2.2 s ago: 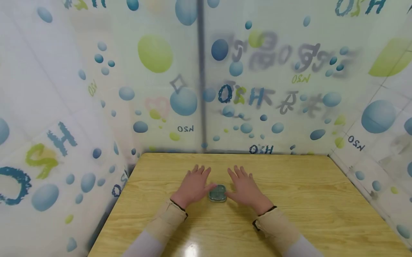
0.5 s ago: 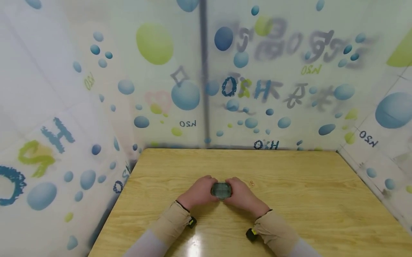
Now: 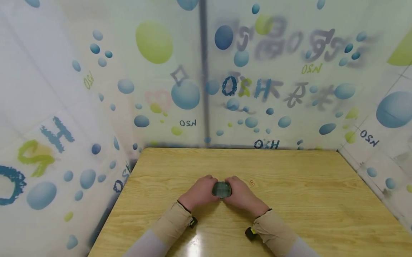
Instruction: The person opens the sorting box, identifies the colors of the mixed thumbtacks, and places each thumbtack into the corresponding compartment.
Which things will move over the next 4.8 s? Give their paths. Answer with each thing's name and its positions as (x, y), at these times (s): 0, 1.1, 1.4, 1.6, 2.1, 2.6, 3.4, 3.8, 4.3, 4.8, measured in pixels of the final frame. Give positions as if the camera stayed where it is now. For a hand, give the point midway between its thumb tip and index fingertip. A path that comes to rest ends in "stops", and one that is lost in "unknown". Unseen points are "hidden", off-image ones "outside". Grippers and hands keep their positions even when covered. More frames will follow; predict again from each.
right hand: (219, 193) (219, 192) (219, 190) (220, 189) (222, 184) (226, 180) (225, 178) (227, 178) (242, 169) (249, 174)

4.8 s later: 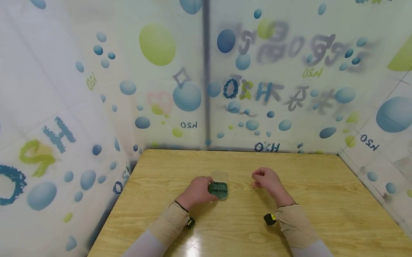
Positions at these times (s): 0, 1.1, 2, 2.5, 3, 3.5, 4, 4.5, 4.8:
right hand: (249, 176) (250, 188) (251, 188) (252, 188) (253, 188) (253, 188) (251, 187) (246, 182) (244, 175)

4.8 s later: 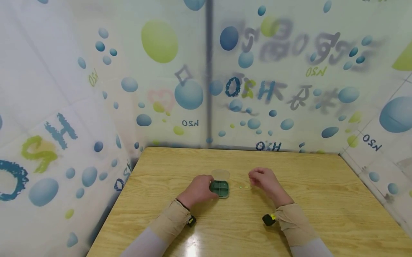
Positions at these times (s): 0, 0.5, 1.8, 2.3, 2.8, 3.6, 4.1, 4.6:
pink thumbtack: (250, 174) (250, 172) (257, 170) (244, 177) (227, 179) hidden hidden hidden
right hand: (245, 174) (246, 173) (255, 170) (240, 178) (224, 182) (216, 182) (215, 184) (215, 185)

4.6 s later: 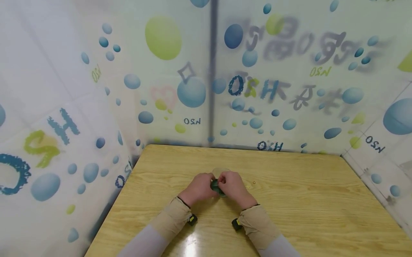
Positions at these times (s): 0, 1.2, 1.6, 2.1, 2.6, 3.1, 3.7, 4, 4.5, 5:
right hand: (216, 184) (226, 180) (239, 176) (251, 178) (252, 180) (252, 182) (252, 181) (252, 181) (249, 178) (247, 171)

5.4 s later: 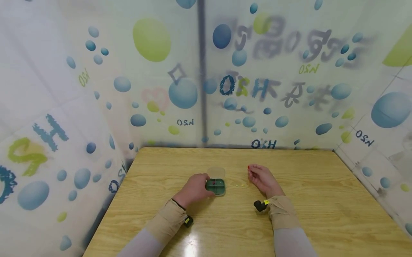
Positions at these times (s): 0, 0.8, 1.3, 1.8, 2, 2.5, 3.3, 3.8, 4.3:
red thumbtack: (248, 167) (262, 160) (267, 159) (247, 164) (241, 167) (234, 172) (227, 178) (223, 179) (222, 180)
right hand: (246, 167) (260, 159) (264, 159) (243, 164) (237, 167) (230, 172) (223, 179) (220, 181) (218, 183)

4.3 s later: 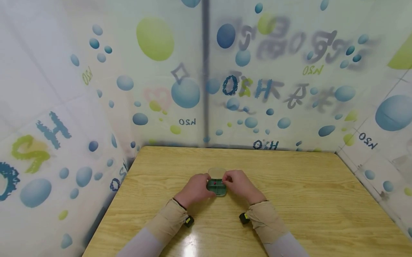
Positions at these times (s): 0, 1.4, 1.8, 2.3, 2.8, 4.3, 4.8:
right hand: (220, 183) (233, 176) (240, 176) (247, 177) (242, 184) (240, 182) (239, 175)

